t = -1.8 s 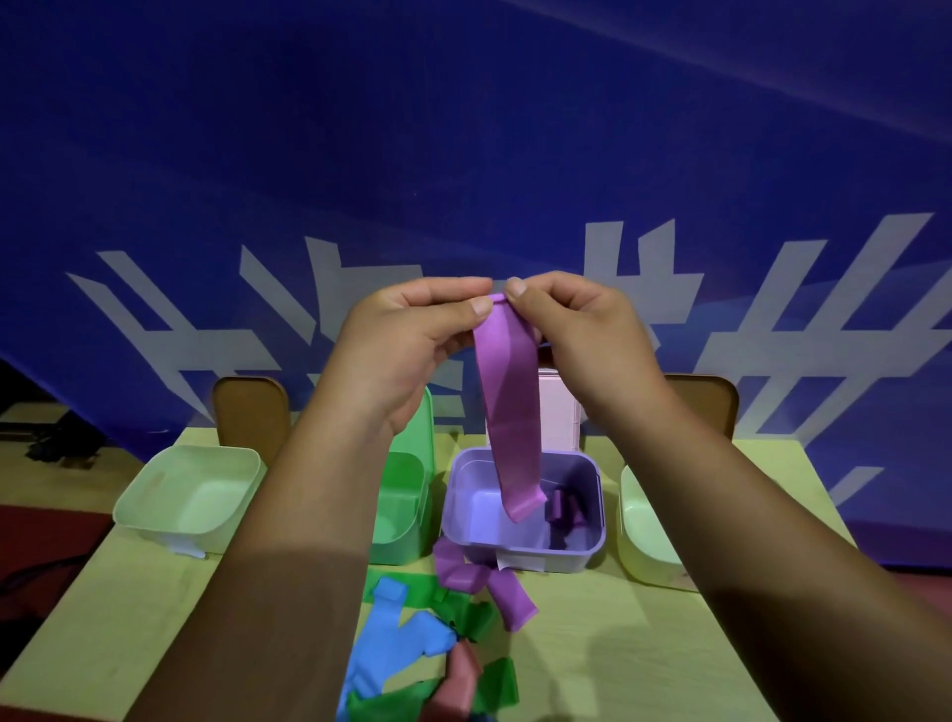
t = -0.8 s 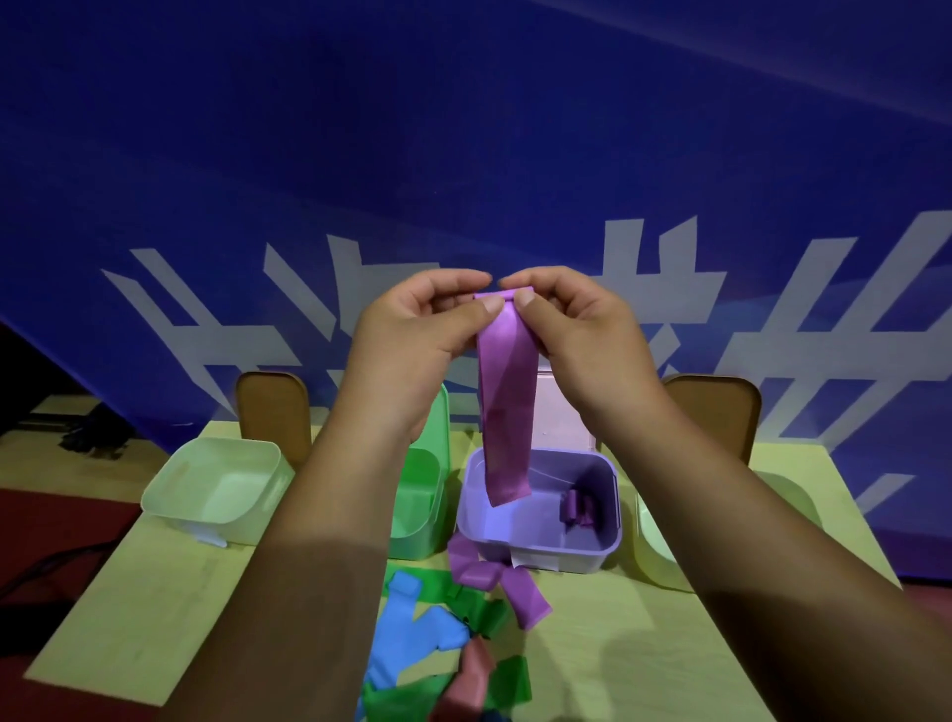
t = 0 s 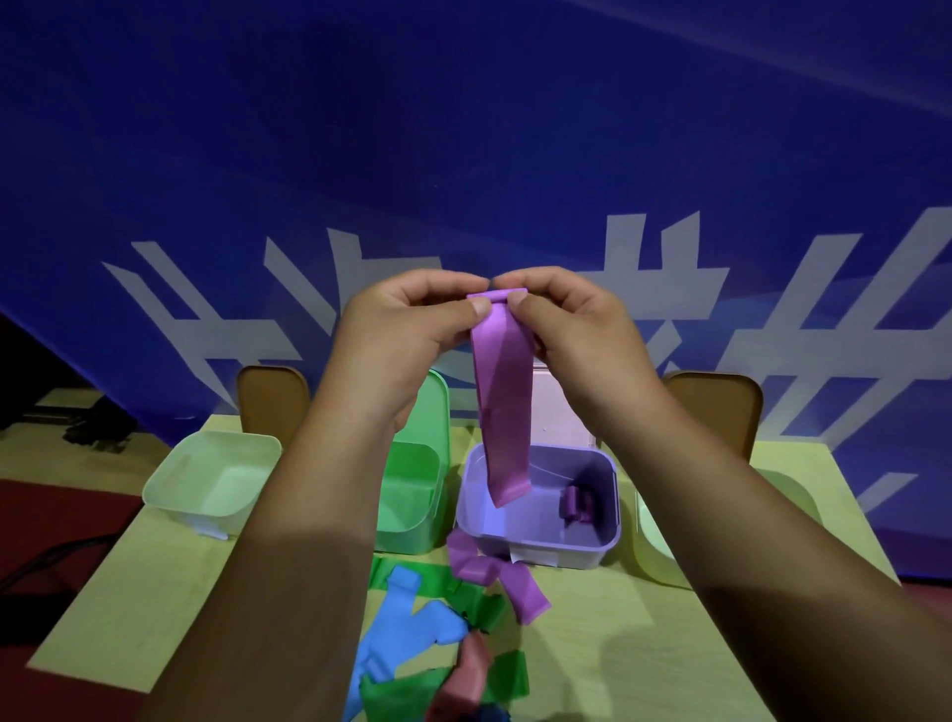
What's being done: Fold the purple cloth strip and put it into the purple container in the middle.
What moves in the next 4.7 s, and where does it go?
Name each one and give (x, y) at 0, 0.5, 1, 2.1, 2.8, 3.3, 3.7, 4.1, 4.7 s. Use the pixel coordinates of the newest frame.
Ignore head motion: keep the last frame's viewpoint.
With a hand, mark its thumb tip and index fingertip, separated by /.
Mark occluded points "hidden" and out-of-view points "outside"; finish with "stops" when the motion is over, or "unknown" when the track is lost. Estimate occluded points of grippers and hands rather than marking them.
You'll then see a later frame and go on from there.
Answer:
purple cloth strip: (503, 395) (498, 386) (489, 364) (486, 382) (494, 392) (500, 380) (499, 373) (512, 359) (510, 372)
left hand: (483, 312)/(482, 288) (476, 308)/(474, 277) (470, 295)/(465, 275) (472, 311)/(449, 264) (483, 315)/(474, 276) (491, 324)/(490, 287) (489, 304)/(488, 280) (487, 302)/(488, 284) (514, 320)/(509, 307)
right hand: (515, 297)/(498, 292) (504, 296)/(494, 280) (500, 297)/(490, 273) (500, 291)/(497, 279) (516, 312)/(503, 297) (522, 320)/(514, 288) (514, 291)/(514, 299) (515, 279)/(516, 282) (519, 288)/(524, 283)

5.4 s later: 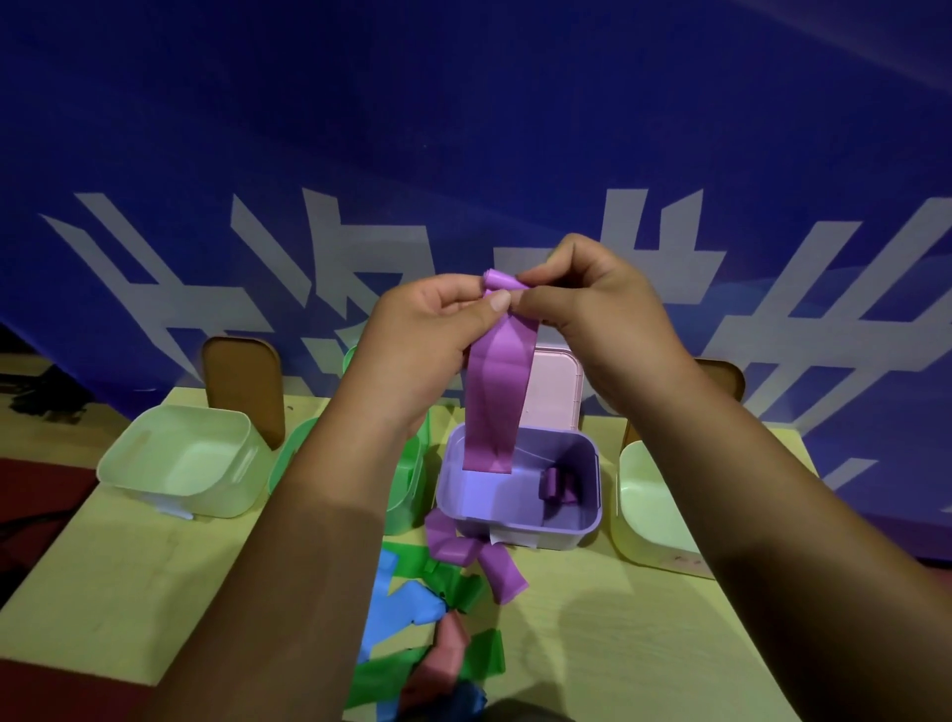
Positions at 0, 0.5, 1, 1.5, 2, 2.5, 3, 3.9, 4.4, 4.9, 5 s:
purple cloth strip: (498, 369) (499, 359) (494, 342) (482, 360) (483, 366) (487, 355) (497, 350) (507, 359) (502, 346) (519, 345) (520, 345)
left hand: (499, 301)/(509, 294) (497, 278)/(510, 280) (494, 265)/(488, 233) (483, 277)/(483, 255) (476, 287)/(478, 268) (475, 283)/(478, 266) (488, 260)/(493, 267) (492, 299)/(489, 288) (506, 300)/(487, 260) (506, 309)/(488, 266) (506, 309)/(487, 267)
right hand: (518, 304)/(530, 295) (526, 285)/(536, 278) (525, 274)/(533, 265) (520, 286)/(512, 280) (506, 301)/(506, 286) (516, 274)/(502, 272) (515, 270)/(508, 250) (539, 292)/(528, 271) (548, 293)/(542, 292) (556, 289)/(545, 284) (550, 286)/(544, 277)

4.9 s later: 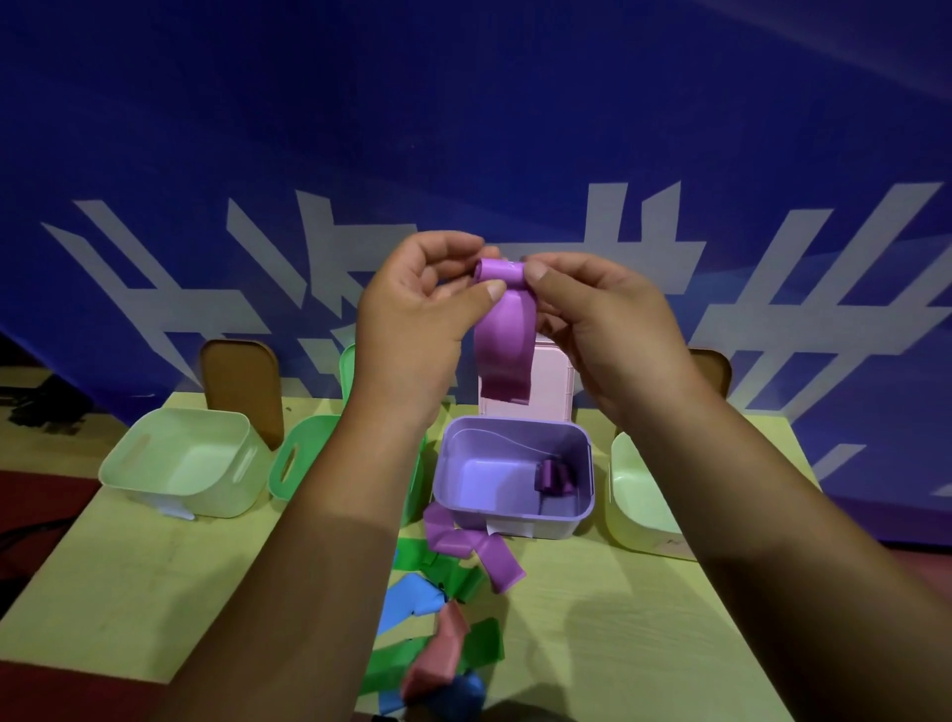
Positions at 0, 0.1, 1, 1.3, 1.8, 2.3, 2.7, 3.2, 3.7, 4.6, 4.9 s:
purple cloth strip: (504, 330) (505, 331) (496, 334) (499, 338) (492, 349) (491, 339) (487, 340) (473, 342) (482, 347) (480, 320) (478, 313)
left hand: (491, 297)/(473, 255) (491, 297)/(472, 257) (493, 301)/(485, 285) (492, 312)/(485, 299) (492, 308)/(481, 291) (486, 293)/(473, 278) (478, 304)/(469, 276) (464, 305)/(458, 277) (470, 312)/(466, 294) (465, 307)/(459, 273) (464, 317)/(461, 275)
right hand: (538, 276)/(527, 272) (532, 273)/(526, 265) (536, 269)/(530, 268) (540, 254)/(521, 282) (511, 292)/(517, 277) (515, 300)/(518, 269) (514, 282)/(501, 278) (497, 300)/(492, 277) (499, 311)/(497, 282) (496, 296)/(495, 277) (502, 285)/(493, 283)

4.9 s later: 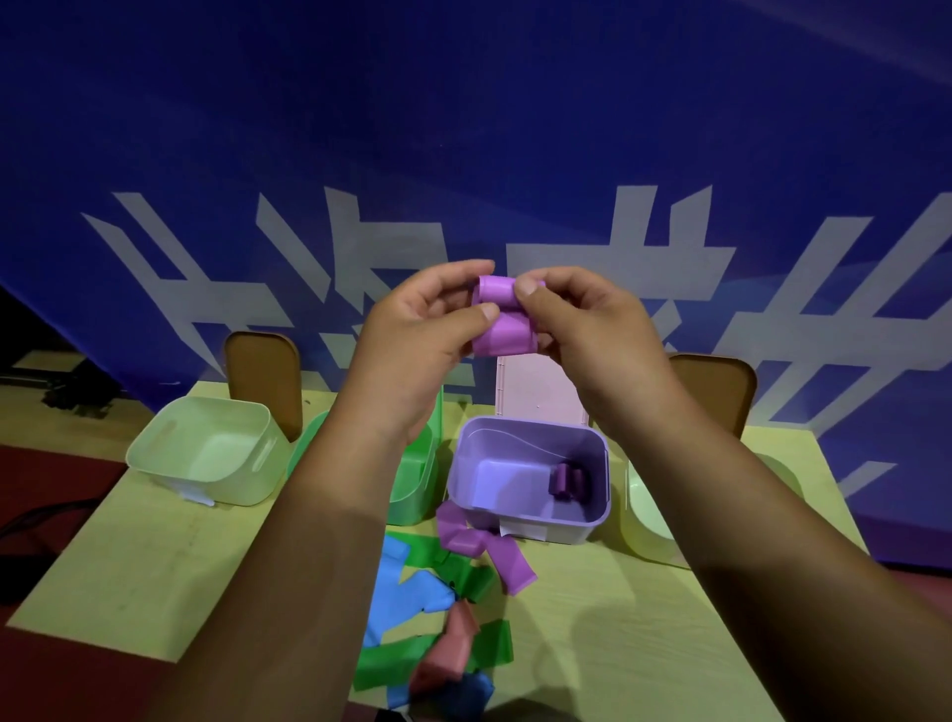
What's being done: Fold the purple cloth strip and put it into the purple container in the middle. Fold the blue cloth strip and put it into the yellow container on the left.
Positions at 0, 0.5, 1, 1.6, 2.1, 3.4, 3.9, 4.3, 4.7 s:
purple cloth strip: (504, 313) (502, 298) (510, 305) (543, 429) (545, 468) hidden (546, 479) stops
left hand: (488, 317)/(487, 275) (497, 312)/(491, 282) (504, 325)/(511, 306) (543, 430)/(540, 423) (544, 461)/(541, 464) (514, 462)/(522, 461) (404, 540)/(412, 546) (369, 631)/(356, 607) (364, 588)/(366, 575)
right hand: (528, 286)/(519, 284) (524, 300)/(522, 290) (520, 318)/(526, 294) (538, 452)/(556, 436) (591, 451)/(587, 442) (569, 467)/(559, 460) (471, 553)/(455, 554) (432, 593)/(423, 595) (417, 599)/(397, 561)

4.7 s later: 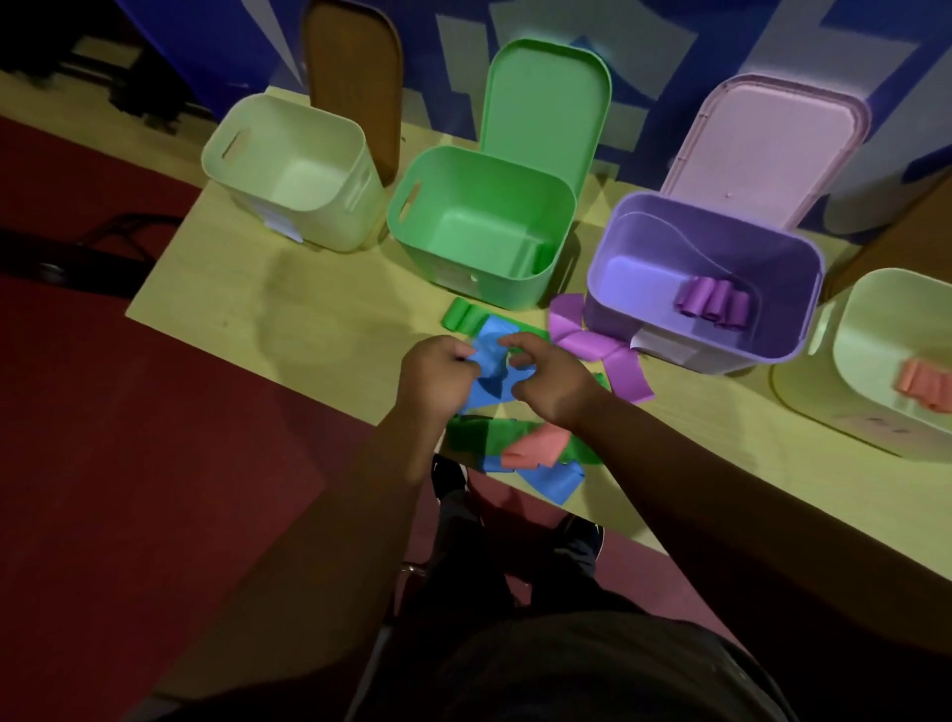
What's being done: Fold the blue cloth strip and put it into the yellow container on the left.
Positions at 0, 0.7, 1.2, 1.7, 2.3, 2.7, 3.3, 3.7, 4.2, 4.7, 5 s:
blue cloth strip: (488, 365) (562, 309) (677, 217) (891, 128) outside outside outside outside outside outside outside
left hand: (468, 366)/(470, 353) (550, 318)/(553, 312) (675, 178)/(684, 165) (827, 63)/outside unknown
right hand: (526, 390)/(507, 347) (586, 244)/(578, 253) (750, 113)/(737, 71) outside outside unknown

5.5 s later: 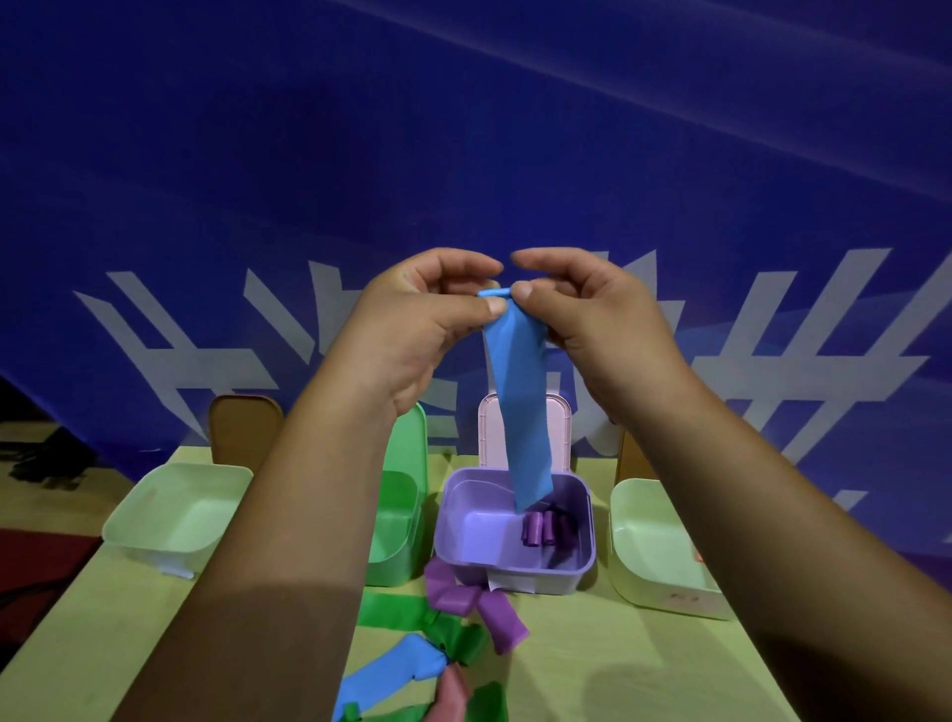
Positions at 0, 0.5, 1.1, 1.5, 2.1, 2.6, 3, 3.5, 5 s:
blue cloth strip: (522, 393) (507, 379) (501, 383) (508, 379) (508, 370) (507, 371) (521, 365) (503, 361) (534, 348)
left hand: (498, 315)/(496, 277) (488, 293)/(484, 286) (486, 295)/(478, 273) (486, 298)/(477, 282) (487, 305)/(480, 281) (487, 302)/(483, 281) (494, 302)/(485, 276) (487, 295)/(486, 275) (509, 295)/(507, 267)
right hand: (525, 289)/(519, 264) (514, 291)/(506, 264) (513, 288)/(504, 284) (510, 293)/(503, 285) (518, 284)/(509, 280) (516, 281)/(511, 279) (525, 288)/(517, 269) (531, 277)/(521, 275) (545, 269)/(540, 262)

